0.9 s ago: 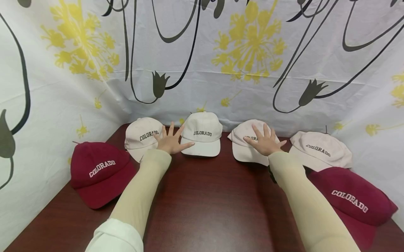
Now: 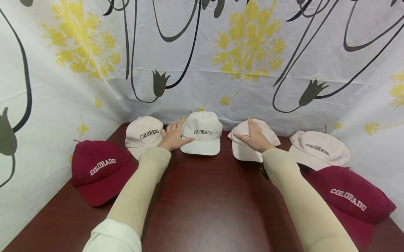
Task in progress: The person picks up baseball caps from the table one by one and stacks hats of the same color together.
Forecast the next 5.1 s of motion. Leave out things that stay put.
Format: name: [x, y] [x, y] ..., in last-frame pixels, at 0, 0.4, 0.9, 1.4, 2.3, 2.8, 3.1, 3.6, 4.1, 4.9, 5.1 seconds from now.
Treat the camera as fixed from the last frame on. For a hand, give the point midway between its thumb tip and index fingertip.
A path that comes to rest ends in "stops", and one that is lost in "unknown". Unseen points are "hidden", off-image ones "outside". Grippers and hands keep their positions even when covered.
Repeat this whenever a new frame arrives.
white Colorado baseball cap: [202, 133] [202, 133] [202, 133] [202, 134] [201, 135] [201, 133] [202, 132] [204, 132] [205, 134] [209, 142] [209, 146]
left hand: [193, 127] [195, 124] [194, 123] [196, 125] [196, 128] [197, 126] [198, 126] [199, 125] [200, 126] [202, 134] [202, 137]
right hand: [246, 125] [228, 122] [219, 123] [215, 128] [215, 128] [216, 127] [218, 125] [220, 123] [222, 125] [227, 134] [227, 135]

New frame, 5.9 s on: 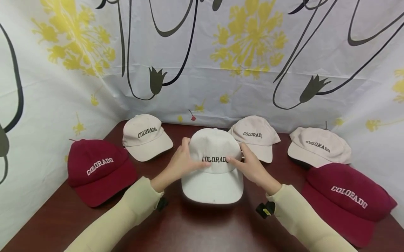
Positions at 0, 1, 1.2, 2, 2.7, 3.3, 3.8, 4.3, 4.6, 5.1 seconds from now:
white Colorado baseball cap: [213, 165] [213, 191] [212, 191] [212, 191] [219, 193] stops
left hand: [205, 154] [206, 178] [206, 178] [203, 176] [208, 150] [225, 135] [235, 127] [239, 124] [241, 122] [251, 117]
right hand: [233, 153] [232, 178] [232, 179] [234, 178] [249, 160] [261, 148] [263, 139] [268, 134] [270, 132] [272, 129]

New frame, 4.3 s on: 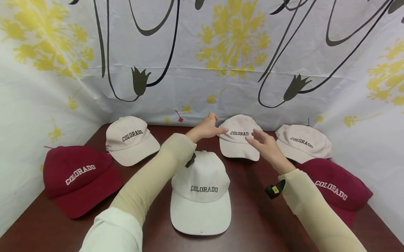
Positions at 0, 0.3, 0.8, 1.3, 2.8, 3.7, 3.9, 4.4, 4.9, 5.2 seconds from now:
pale pink Colorado baseball cap: [240, 137] [240, 137] [240, 137] [240, 137] [243, 138] [243, 137] [245, 137] [246, 135] [248, 133] [248, 130]
left hand: [226, 124] [228, 122] [237, 117] [240, 119] [232, 130] [234, 127] [236, 125] [238, 120] [241, 116] [237, 114]
right hand: [254, 133] [256, 131] [258, 127] [263, 126] [257, 133] [259, 131] [261, 131] [264, 128] [271, 125] [273, 122]

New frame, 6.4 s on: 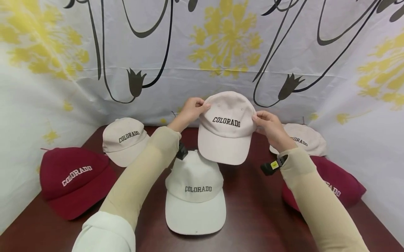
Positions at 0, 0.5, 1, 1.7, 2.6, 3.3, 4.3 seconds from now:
pale pink Colorado baseball cap: [227, 127] [212, 133] [199, 143] [188, 164] [192, 182] [195, 185] [194, 185]
left hand: [213, 106] [200, 110] [188, 118] [175, 142] [182, 160] [187, 168] [184, 164]
right hand: [255, 116] [244, 120] [235, 128] [225, 148] [222, 166] [221, 178] [223, 173]

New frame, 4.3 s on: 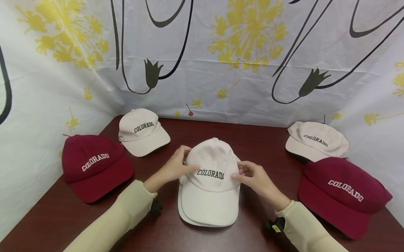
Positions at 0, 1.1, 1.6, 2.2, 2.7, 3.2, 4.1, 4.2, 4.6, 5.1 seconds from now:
pale pink Colorado baseball cap: [211, 181] [219, 172] stops
left hand: [198, 159] [177, 143] [161, 137] [147, 133] [142, 131] [137, 131] [124, 131] [126, 131] [130, 133] [131, 133]
right hand: [238, 170] [229, 139] [212, 131] [191, 127] [169, 127] [157, 126] [156, 129] [156, 130] [157, 133] [162, 137]

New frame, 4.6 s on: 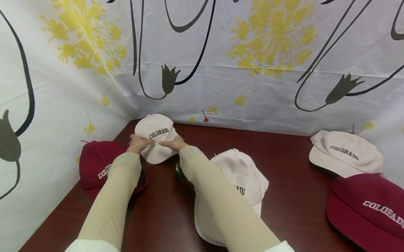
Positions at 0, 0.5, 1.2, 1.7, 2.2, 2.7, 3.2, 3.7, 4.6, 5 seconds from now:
pale pink Colorado baseball cap: [157, 137] [157, 137] [157, 137] [158, 136] [158, 133] [158, 134] [159, 134] [160, 134] [166, 137] [173, 136]
left hand: [145, 138] [146, 138] [147, 140] [148, 137] [149, 131] [148, 131] [149, 129] [149, 128] [154, 127] [159, 125]
right hand: [172, 139] [176, 142] [179, 148] [178, 147] [178, 145] [176, 141] [180, 136] [182, 132] [189, 133] [195, 132]

